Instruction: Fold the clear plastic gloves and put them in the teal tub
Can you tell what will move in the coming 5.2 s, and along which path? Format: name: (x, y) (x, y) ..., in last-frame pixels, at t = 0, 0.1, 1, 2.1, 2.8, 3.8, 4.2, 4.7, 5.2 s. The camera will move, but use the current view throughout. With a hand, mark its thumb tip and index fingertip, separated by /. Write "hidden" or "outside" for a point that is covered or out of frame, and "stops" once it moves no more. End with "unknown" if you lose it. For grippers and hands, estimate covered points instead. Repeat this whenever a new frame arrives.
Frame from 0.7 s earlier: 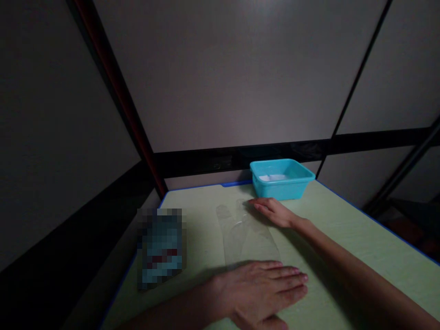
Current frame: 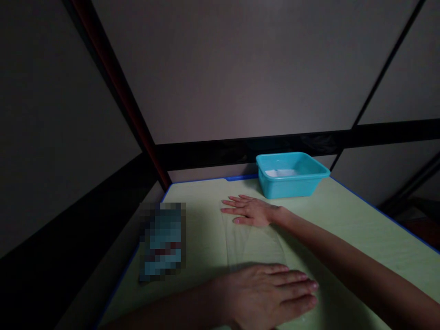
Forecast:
left hand: (294, 328)/(319, 302) outside/(321, 305) (264, 298)/(281, 254) outside/(304, 320) outside/(305, 319) outside/(319, 324) outside/(298, 291) (242, 286)/(255, 236) (229, 237)/(226, 207)

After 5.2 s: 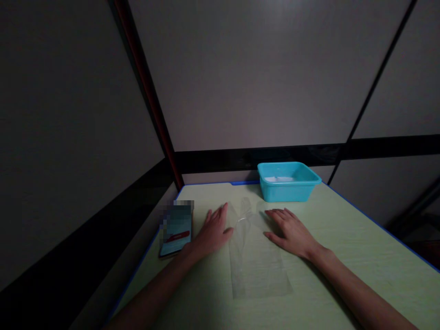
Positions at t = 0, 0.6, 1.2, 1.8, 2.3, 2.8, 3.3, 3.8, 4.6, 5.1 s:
left hand: (230, 229)/(229, 205) (271, 285)/(283, 264) (279, 302)/(291, 287) (280, 308)/(297, 290) (282, 312)/(297, 293) (282, 319)/(309, 304) (247, 227)/(256, 222) (257, 229)/(268, 218) (258, 235)/(273, 223) (258, 235)/(272, 225)
right hand: (267, 233)/(264, 212) (270, 217)/(262, 207) (253, 195)/(247, 197) (248, 192)/(244, 197) (248, 192)/(243, 198) (247, 191)/(243, 197) (253, 182)/(248, 185) (251, 284)/(228, 257) (246, 296)/(224, 265) (243, 298)/(223, 277)

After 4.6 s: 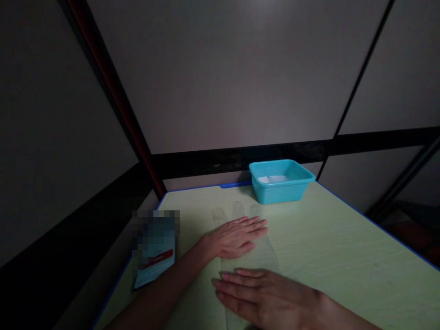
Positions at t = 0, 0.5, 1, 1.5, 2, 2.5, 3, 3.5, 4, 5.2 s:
right hand: outside/(217, 298) outside/(217, 312) (263, 300)/(232, 269) (271, 318)/(238, 273) outside outside/(219, 297) outside/(226, 323) (285, 259)/(268, 243) (304, 292)/(278, 265) outside/(225, 302)

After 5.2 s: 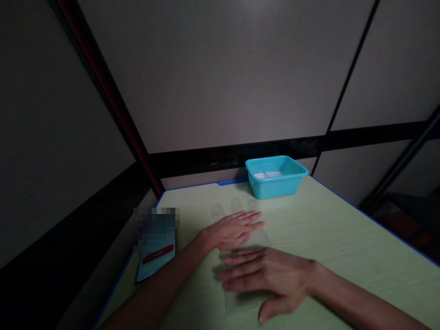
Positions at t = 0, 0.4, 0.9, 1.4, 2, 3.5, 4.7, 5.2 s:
left hand: (250, 235)/(265, 225) (251, 234)/(265, 225) (251, 235)/(264, 224) (251, 237)/(262, 219) (244, 209)/(251, 199) (211, 228)/(213, 208) (227, 208)/(237, 209) (220, 206)/(234, 209)
right hand: (258, 326)/(223, 286) (255, 304)/(225, 276) (256, 312)/(222, 282) (250, 293)/(224, 285) (252, 304)/(222, 285) (255, 230)/(247, 221) (247, 200)/(249, 216) (250, 212)/(257, 224)

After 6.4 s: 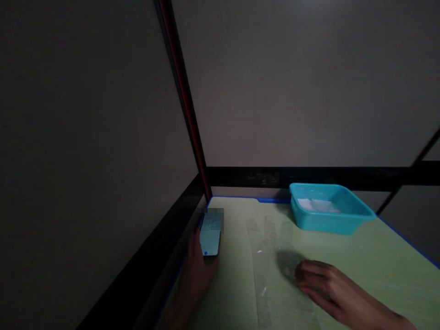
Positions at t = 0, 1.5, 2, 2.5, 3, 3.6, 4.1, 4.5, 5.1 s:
clear plastic glove: (277, 270) (277, 270) (277, 270) (277, 270) (277, 270) (277, 270) (276, 268) (278, 247) (272, 236)
left hand: (214, 253)/(199, 230) (259, 219)/(281, 235) (260, 223)/(282, 242) (252, 213)/(275, 228) (261, 225)/(283, 245) (261, 224)/(283, 245) (261, 225)/(283, 245) (257, 226)/(284, 244) (265, 227)/(279, 231)
right hand: (303, 290)/(302, 300) (297, 232)/(306, 258) outside outside outside outside (319, 296)/(317, 302) (304, 240)/(309, 244) (299, 245)/(300, 249)

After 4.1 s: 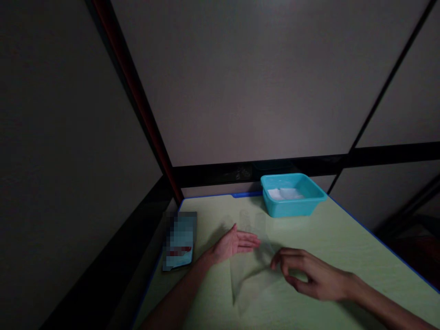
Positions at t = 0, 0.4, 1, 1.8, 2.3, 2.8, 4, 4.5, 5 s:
clear plastic glove: (252, 263) (253, 242) (248, 231) (247, 237) (248, 233) (249, 234) (249, 232) stops
left hand: (236, 223)/(258, 239) (232, 225)/(258, 238) (240, 224)/(253, 226) (240, 224)/(253, 228) (239, 225)/(245, 221) (240, 224)/(239, 214) (234, 224)/(231, 211) (248, 269)/(245, 238) (240, 264)/(238, 234)
right hand: (289, 281)/(288, 287) (275, 231)/(280, 234) (271, 236)/(273, 239) (266, 236)/(271, 235) (266, 238)/(268, 230) (270, 238)/(267, 228) (273, 239)/(266, 229) (258, 261)/(256, 232) (264, 258)/(261, 233)

